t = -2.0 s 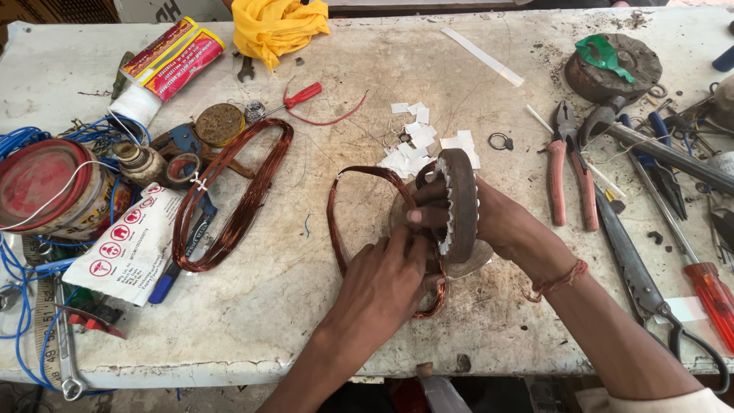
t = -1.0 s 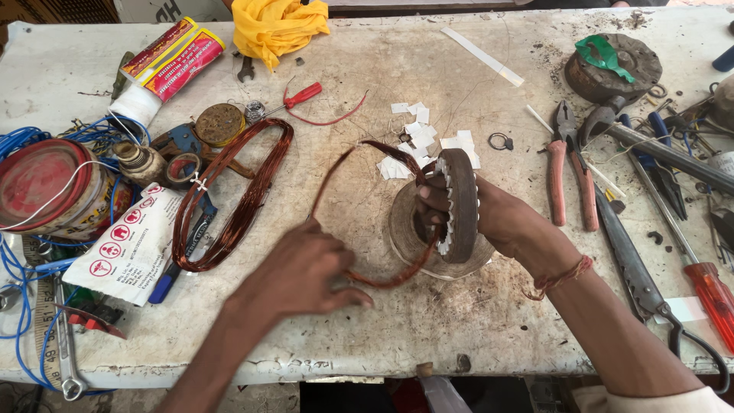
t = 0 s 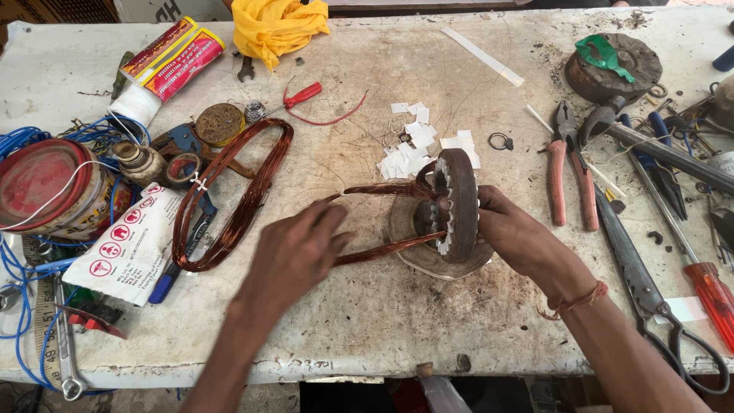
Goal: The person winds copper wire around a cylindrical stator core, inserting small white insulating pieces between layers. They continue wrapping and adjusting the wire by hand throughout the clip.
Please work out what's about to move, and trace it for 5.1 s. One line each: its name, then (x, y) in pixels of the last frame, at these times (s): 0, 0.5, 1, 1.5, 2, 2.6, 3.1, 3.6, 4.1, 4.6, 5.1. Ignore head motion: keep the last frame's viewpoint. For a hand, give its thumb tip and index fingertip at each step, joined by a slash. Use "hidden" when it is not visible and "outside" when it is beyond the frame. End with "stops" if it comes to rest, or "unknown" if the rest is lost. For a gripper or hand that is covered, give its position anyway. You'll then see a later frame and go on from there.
copper wire coil: (365, 252) (326, 218) (326, 225) stops
left hand: (348, 231)/(345, 211) (425, 206)/(434, 188) (400, 206)/(426, 199) (416, 221)/(428, 211) (419, 221)/(432, 213) (423, 222)/(426, 210) (427, 223)/(429, 212) (419, 216)/(427, 209) (423, 217)/(427, 211) (414, 218)/(425, 208) (410, 219)/(429, 213)
right hand: (452, 207)/(447, 199) (468, 209)/(462, 232) (476, 220)/(470, 193) (481, 221)/(463, 209) (468, 216)/(456, 195) (474, 222)/(457, 198) (469, 223)/(458, 197) (474, 225)/(459, 201) (479, 220)/(465, 206) (467, 219)/(460, 202) (463, 219)/(459, 198)

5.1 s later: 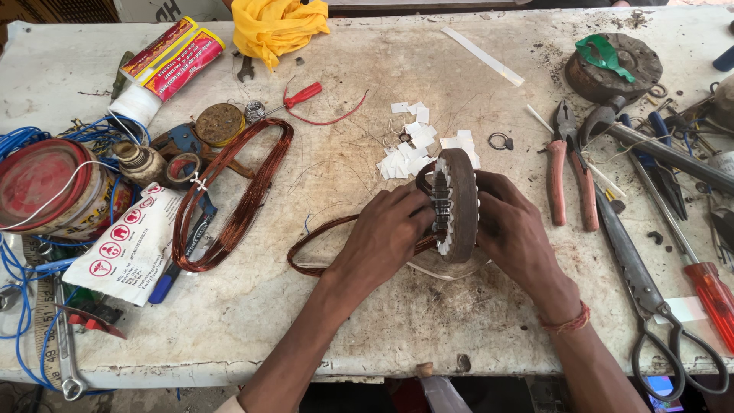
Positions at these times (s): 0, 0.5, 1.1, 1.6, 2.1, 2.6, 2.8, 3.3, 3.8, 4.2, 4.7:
left hand: (411, 219)/(430, 213) (412, 222)/(426, 212) (413, 251)/(423, 233) (393, 247)/(425, 233) (412, 239)/(423, 235) (427, 233)/(426, 232) (428, 231)/(431, 224) (420, 228)/(422, 227) (432, 226)/(436, 219) (387, 226)/(396, 231) (414, 229)/(431, 222)
right hand: (464, 219)/(460, 198) (463, 225)/(460, 196) (475, 232)/(469, 214) (477, 244)/(473, 233) (476, 244)/(470, 231) (475, 237)/(472, 226) (476, 233)/(474, 223) (475, 237)/(470, 224) (476, 232)/(470, 219) (475, 226)/(467, 219) (475, 238)/(464, 230)

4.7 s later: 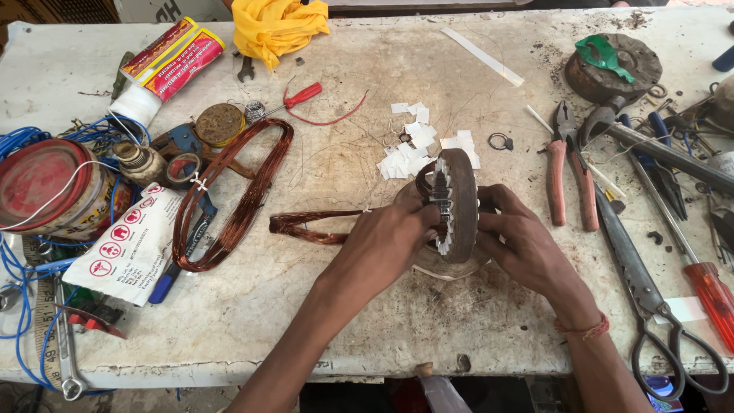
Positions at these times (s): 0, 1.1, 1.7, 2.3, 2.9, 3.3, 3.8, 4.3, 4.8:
copper wire coil: (327, 225) (331, 221) (331, 218) (331, 218) (331, 218) (331, 218) (345, 214) (344, 216) (354, 235)
left hand: (415, 230)/(431, 222) (431, 239)/(432, 230) (434, 236)/(433, 230) (426, 239)/(430, 231) (420, 237)/(426, 242) (409, 245)/(434, 237) (375, 258)/(365, 261) (349, 259)/(334, 247) (388, 153)/(397, 142)

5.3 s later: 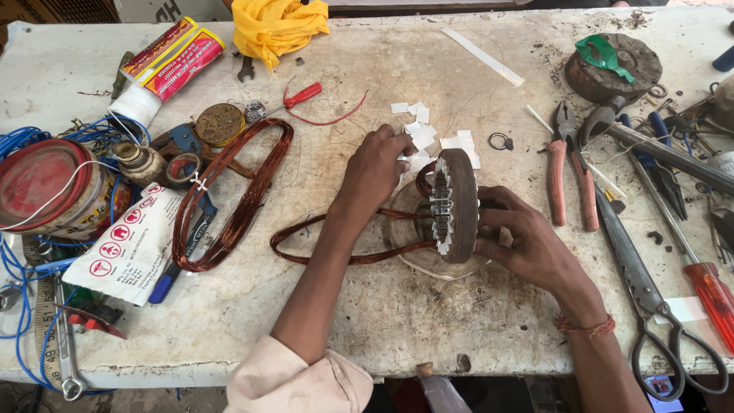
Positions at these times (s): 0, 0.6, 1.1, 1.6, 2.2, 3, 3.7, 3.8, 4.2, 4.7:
small white insulating piece: hidden (390, 137) (410, 130) (375, 148) (394, 145) (429, 139) (431, 135) (433, 136) (419, 201) (426, 215)
left hand: (404, 166)/(408, 150) (385, 136)/(393, 124) (409, 137)/(411, 125) (378, 153)/(387, 134) (380, 171)/(391, 165) (429, 150)/(431, 125) (433, 139)/(429, 130) (431, 142)/(428, 134) (409, 202)/(412, 197) (418, 219)/(419, 210)
right hand: (471, 250)/(466, 237) (472, 248)/(464, 232) (507, 190)/(503, 171) (486, 128)/(489, 117) (477, 162)/(475, 152) (438, 138)/(442, 111) (445, 133)/(441, 126) (445, 137)/(444, 129) (488, 173)/(484, 162) (480, 201)/(476, 175)

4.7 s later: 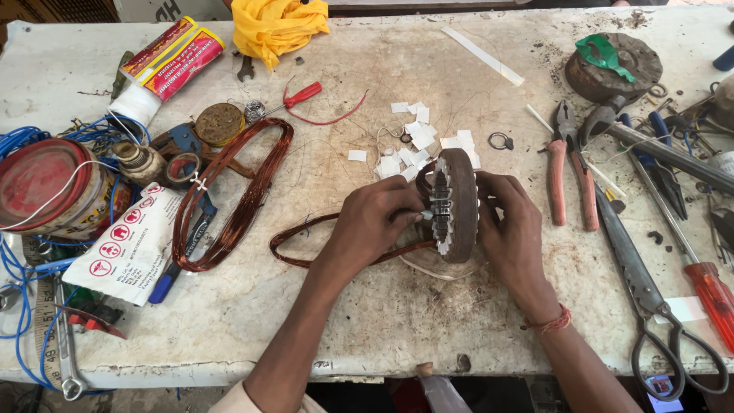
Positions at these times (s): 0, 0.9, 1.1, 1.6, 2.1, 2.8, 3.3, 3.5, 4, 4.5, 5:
left hand: (418, 219)/(420, 209) (420, 222)/(434, 214) (407, 226)/(429, 213) (426, 218)/(433, 210) (397, 237)/(423, 220) (397, 239)/(428, 218) (410, 233)/(427, 219) (422, 256)/(431, 242) (420, 223)/(424, 218) (383, 181)/(398, 157) (402, 180)/(404, 171)
right hand: (480, 200)/(476, 174) (480, 206)/(474, 176) (480, 206)/(475, 179) (471, 214)/(469, 208) (471, 221)/(465, 207) (483, 229)/(470, 215) (476, 235)/(468, 220) (472, 243)/(471, 239) (474, 228)/(466, 220) (494, 209)/(496, 189) (486, 209)/(492, 189)

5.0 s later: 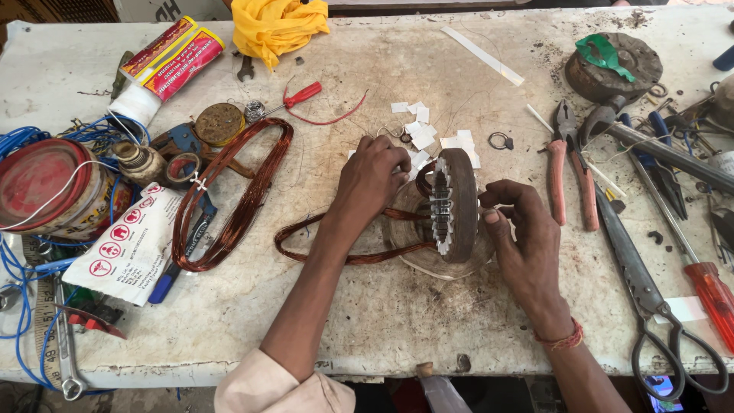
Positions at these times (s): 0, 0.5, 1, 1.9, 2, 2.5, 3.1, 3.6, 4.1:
small white insulating piece: hidden (390, 164) (379, 153) (452, 120) (454, 119) (453, 126) (450, 132) (430, 158) (403, 201)
left hand: (401, 180)/(403, 171) (397, 173)/(395, 162) (401, 157)/(396, 153) (442, 116)/(439, 102) (447, 127)/(446, 105) (439, 129)/(436, 110) (443, 137)/(440, 117) (420, 159)/(420, 158) (397, 206)/(393, 201)
right hand: (484, 209)/(491, 189) (483, 209)/(491, 189) (483, 209)/(489, 189) (451, 127)/(448, 103) (456, 128)/(455, 105) (459, 141)/(460, 109) (450, 138)/(454, 125) (484, 173)/(496, 148) (490, 220)/(493, 208)

